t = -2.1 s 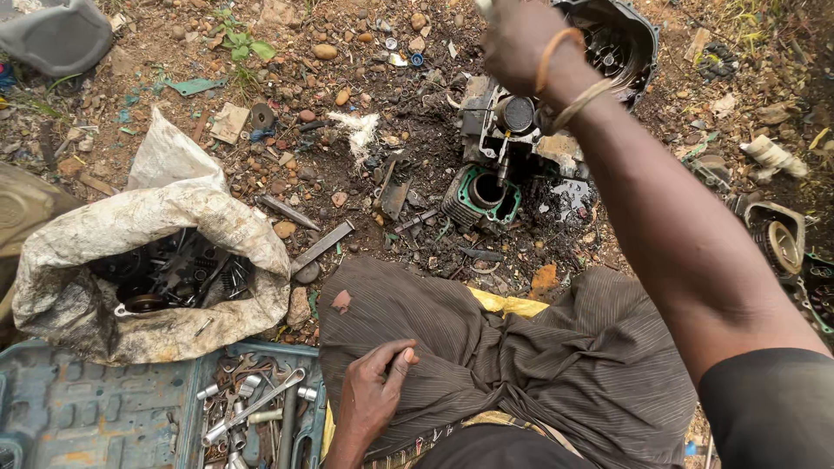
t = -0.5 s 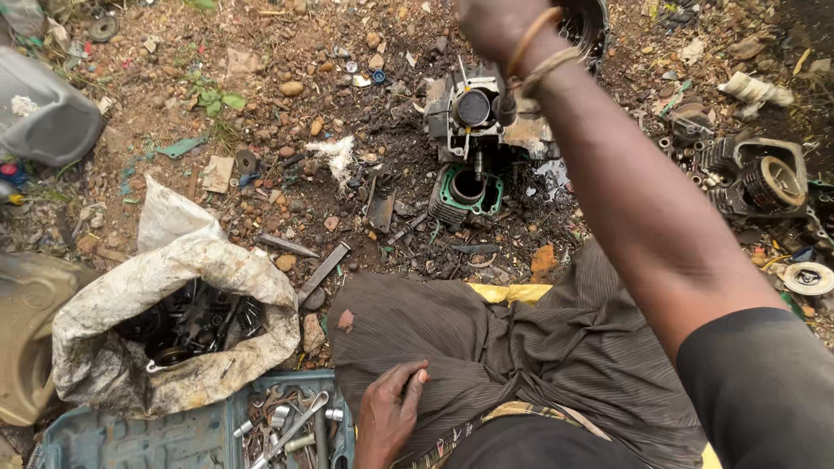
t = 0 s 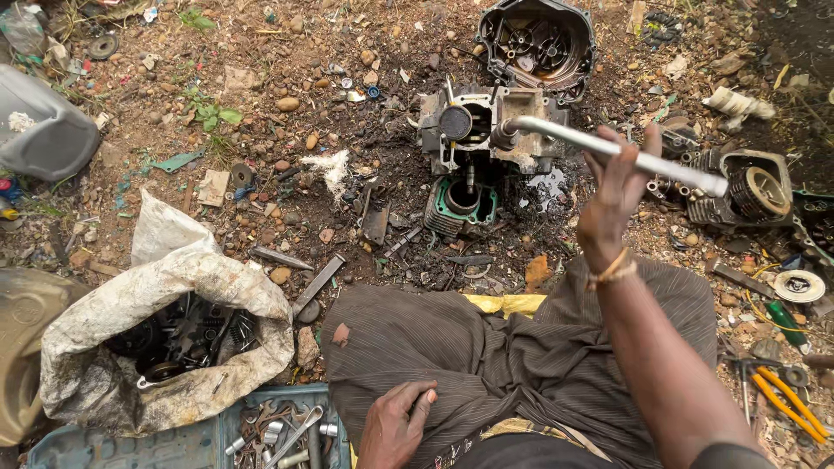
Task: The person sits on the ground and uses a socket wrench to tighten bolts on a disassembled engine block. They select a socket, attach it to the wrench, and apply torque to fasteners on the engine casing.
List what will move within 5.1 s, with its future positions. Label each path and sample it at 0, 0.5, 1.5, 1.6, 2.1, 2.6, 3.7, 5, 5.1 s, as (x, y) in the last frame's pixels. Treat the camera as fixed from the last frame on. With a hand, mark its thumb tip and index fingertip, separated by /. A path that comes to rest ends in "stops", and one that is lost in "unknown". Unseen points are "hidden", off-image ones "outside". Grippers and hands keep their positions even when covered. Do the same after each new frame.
L-shaped steel socket wrench: (612, 149) (454, 210) (619, 149) (597, 51) (550, 234) (406, 200) (489, 244) (708, 423) (708, 423)
dark cylindrical stud extractor socket: (503, 134) (502, 138) (499, 147) (496, 144) hidden hidden (495, 156) hidden hidden
left hand: (432, 391)/(431, 381) (414, 400)/(414, 389) (376, 382)/(381, 374) (373, 375)/(377, 367) (384, 397)/(390, 391) (383, 397)/(386, 387) (395, 340)/(396, 327) (461, 157)/(446, 163) (464, 155)/(443, 166)
right hand: (616, 146)/(633, 119) (408, 239)/(432, 227) (616, 119)/(622, 100) (555, 41)/(586, 23) (524, 230)/(573, 182) (425, 189)/(421, 186) (482, 237)/(467, 260) (766, 347)/(762, 347) (753, 329)/(750, 330)

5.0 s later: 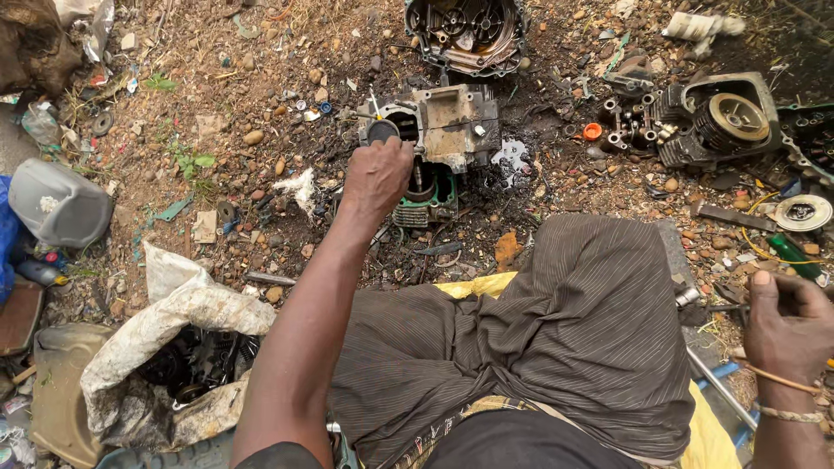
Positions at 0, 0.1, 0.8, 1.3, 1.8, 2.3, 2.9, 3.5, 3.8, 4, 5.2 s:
dark cylindrical stud extractor socket: hidden hidden (412, 144) (414, 152) (443, 278) (510, 335) (502, 217) (498, 225) stops
left hand: (402, 153)/(391, 162) (404, 150)/(389, 165) (412, 146)/(391, 171) (423, 154)/(394, 169) (457, 262)/(451, 250) (429, 286)/(424, 280) (382, 157)/(381, 147) (386, 144)/(375, 166) (388, 153)/(367, 160) (399, 150)/(367, 170) (395, 154)/(376, 158)
right hand: (754, 286)/(755, 286) (731, 270)/(730, 271) (527, 256)/(508, 261) (531, 250)/(509, 257) (507, 253)/(486, 262) (493, 285)/(485, 301) (480, 189)/(476, 205) (476, 199)/(468, 214) (478, 199)/(471, 213) (477, 198)/(470, 212) (473, 204)/(468, 217)

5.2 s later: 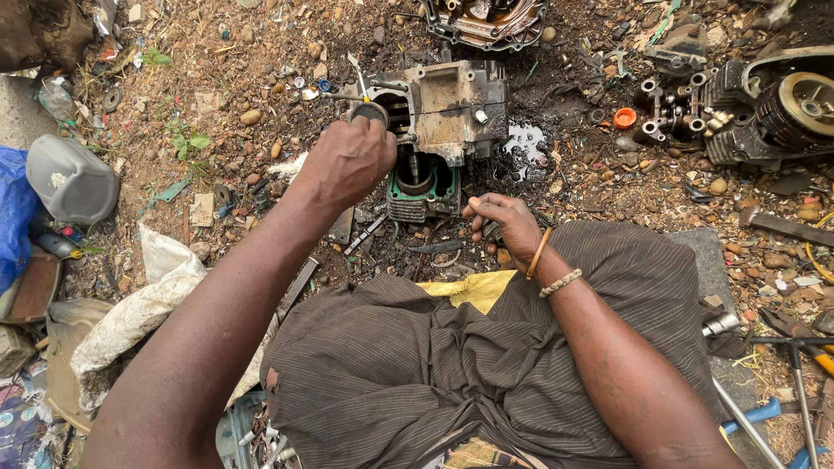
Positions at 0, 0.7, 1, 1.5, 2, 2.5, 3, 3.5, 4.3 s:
dark cylindrical stud extractor socket: (490, 228) (490, 230) (490, 232) (489, 231) (480, 230) (471, 229) (462, 228) (411, 231) (369, 81)
long steel engine stud: (401, 138) (403, 140) (402, 139) (393, 144) (441, 180) (709, 196) stops
left hand: (386, 142)/(365, 146) (384, 144)/(362, 153) (392, 141)/(368, 146) (369, 140)/(360, 153) (409, 187)/(408, 196) (523, 208)/(508, 185) (359, 277)/(397, 267) (418, 249)/(408, 218) (385, 93)/(355, 62)
right hand: (475, 201)/(469, 215) (475, 202)/(469, 216) (474, 202)/(469, 216) (472, 205)/(467, 220) (473, 200)/(469, 207) (451, 241)/(449, 230) (469, 216)/(456, 221) (424, 243)/(415, 217) (416, 117)/(416, 66)

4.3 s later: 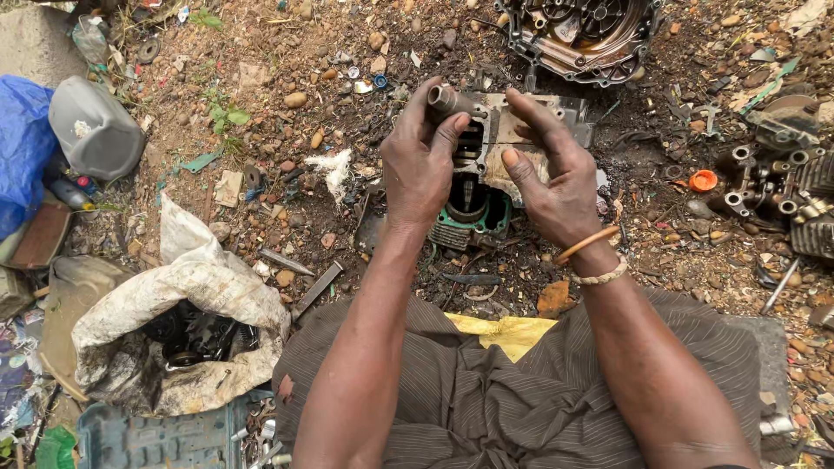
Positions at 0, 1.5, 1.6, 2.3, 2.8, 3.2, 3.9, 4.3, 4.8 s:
dark cylindrical stud extractor socket: (450, 103) (456, 118) (459, 116) (455, 123) (465, 143) (458, 119) (441, 96) (457, 118) (459, 122)
left hand: (465, 120)/(438, 79) (470, 132)/(457, 95) (473, 129)/(458, 92) (464, 134)/(462, 97) (477, 172)/(465, 122) (466, 140)/(453, 105) (449, 118)/(434, 92) (472, 143)/(449, 95) (474, 149)/(460, 87)
right hand: (500, 157)/(514, 102) (461, 179)/(472, 100) (463, 177)/(474, 99) (455, 174)/(472, 102) (487, 156)/(480, 131) (515, 133)/(501, 112) (496, 142)/(489, 109) (480, 159)/(479, 108) (471, 164)/(480, 107)

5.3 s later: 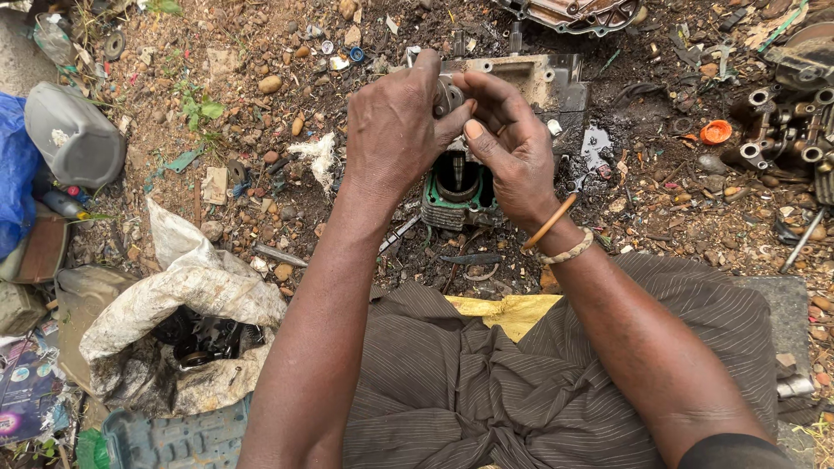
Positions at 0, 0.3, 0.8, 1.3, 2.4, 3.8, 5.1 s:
L-shaped steel socket wrench: (794, 388) (794, 388) (794, 388) (794, 388) (643, 259) (521, 146) outside
dark cylindrical stud extractor socket: (444, 95) (440, 94) (425, 101) (397, 88) (468, 66) hidden (492, 40)
left hand: (470, 109)/(429, 87) (469, 99)/(431, 81) (453, 111)/(427, 81) (429, 91)/(407, 92) (497, 80)/(464, 48) (494, 112)/(471, 74) (364, 270)/(356, 250)
right hand: (467, 127)/(467, 79) (485, 120)/(471, 89) (494, 112)/(484, 79) outside (659, 347)/(611, 327) (499, 212)/(509, 188) outside

